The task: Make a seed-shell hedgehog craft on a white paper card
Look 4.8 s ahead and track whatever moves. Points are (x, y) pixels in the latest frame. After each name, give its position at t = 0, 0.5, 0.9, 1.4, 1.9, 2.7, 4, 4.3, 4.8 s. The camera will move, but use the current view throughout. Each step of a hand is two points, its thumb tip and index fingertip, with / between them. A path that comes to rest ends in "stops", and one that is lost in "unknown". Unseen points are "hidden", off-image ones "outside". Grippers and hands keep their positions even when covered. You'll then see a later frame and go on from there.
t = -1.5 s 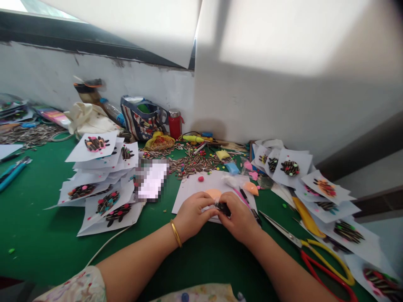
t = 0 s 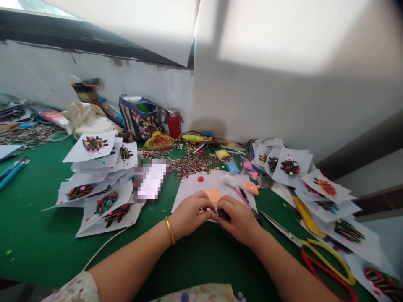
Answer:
black clay in clear wrapper: (222, 214) (224, 215) (223, 214) (225, 211) (254, 188) (264, 187) (265, 191) stops
left hand: (214, 215)/(217, 212) (214, 213)/(214, 213) (215, 209)/(208, 217) (213, 206)/(214, 207) (205, 197)/(205, 199) (185, 184)/(183, 190) (213, 205)/(214, 205) (214, 204)/(210, 205) (211, 201)/(213, 201)
right hand: (215, 216)/(217, 213) (216, 216)/(217, 214) (217, 218)/(218, 214) (217, 214)/(220, 210) (248, 189)/(252, 184) (260, 185)/(264, 177) (220, 208)/(212, 199) (219, 210)/(208, 202) (223, 207)/(214, 199)

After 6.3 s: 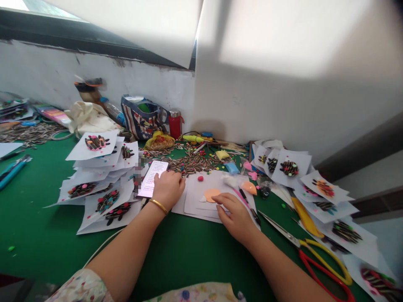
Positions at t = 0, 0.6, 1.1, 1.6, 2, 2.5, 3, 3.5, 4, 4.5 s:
left hand: (183, 179)/(180, 183) (215, 205)/(211, 208) (215, 205)/(216, 209) (214, 204)/(212, 210) (215, 205)/(212, 209) (205, 193)/(204, 196) (203, 196)/(207, 195) (204, 195)/(205, 196) stops
right hand: (220, 206)/(212, 199) (222, 207)/(213, 199) (222, 207)/(213, 198) (223, 207)/(213, 198) (222, 207)/(214, 198) (227, 201)/(218, 193) (224, 201)/(216, 194) stops

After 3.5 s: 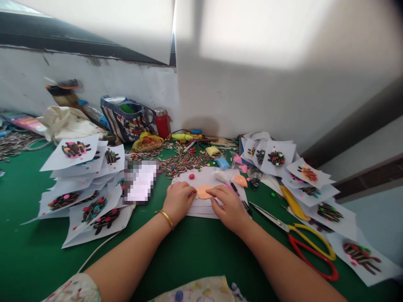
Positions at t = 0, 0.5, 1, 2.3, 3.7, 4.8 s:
right hand: (214, 199)/(205, 192) (213, 199)/(205, 193) (213, 199)/(204, 194) (210, 202)/(203, 197) (210, 204)/(202, 199) (210, 205)/(202, 200)

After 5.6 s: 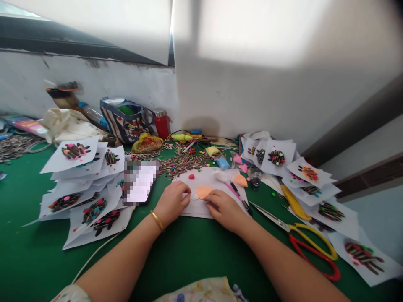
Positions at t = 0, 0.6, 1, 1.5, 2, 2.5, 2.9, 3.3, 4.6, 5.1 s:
right hand: (209, 206)/(202, 201) (200, 210)/(195, 197) (194, 214)/(192, 197) (197, 210)/(195, 197) (200, 207)/(196, 194) (219, 197)/(213, 184) (221, 199)/(214, 184) (220, 198)/(213, 184) (219, 201)/(211, 188) (219, 201)/(211, 188)

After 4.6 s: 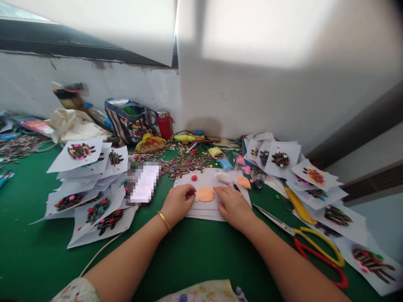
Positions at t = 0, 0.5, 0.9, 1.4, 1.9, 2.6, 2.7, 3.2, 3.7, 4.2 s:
right hand: (222, 203)/(214, 189) (222, 202)/(214, 189) (221, 203)/(213, 190) (221, 203)/(213, 190) (221, 203)/(213, 191) (221, 203)/(213, 190) (221, 203)/(213, 190) (235, 187)/(233, 178) (244, 182)/(244, 179) (243, 181)/(243, 184)

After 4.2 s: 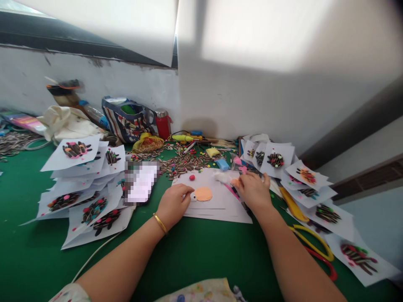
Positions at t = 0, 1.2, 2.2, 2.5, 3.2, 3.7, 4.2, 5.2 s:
blue clay packet: (222, 164) (222, 164) (219, 164) (219, 161) (207, 201) (207, 200) (204, 201) (204, 201)
left hand: (189, 194)/(194, 193) (196, 202)/(203, 202) (195, 201)/(201, 201) (195, 199)/(201, 199) (201, 203)/(202, 205) (205, 206)/(201, 211) (209, 212)/(202, 220) (207, 217)/(204, 223)
right hand: (239, 181)/(240, 184) (200, 172)/(202, 173) (223, 162)/(228, 165) (218, 164)/(226, 162) (212, 206)/(204, 194) (208, 215)/(206, 196) (205, 218)/(209, 219) (209, 217)/(209, 224)

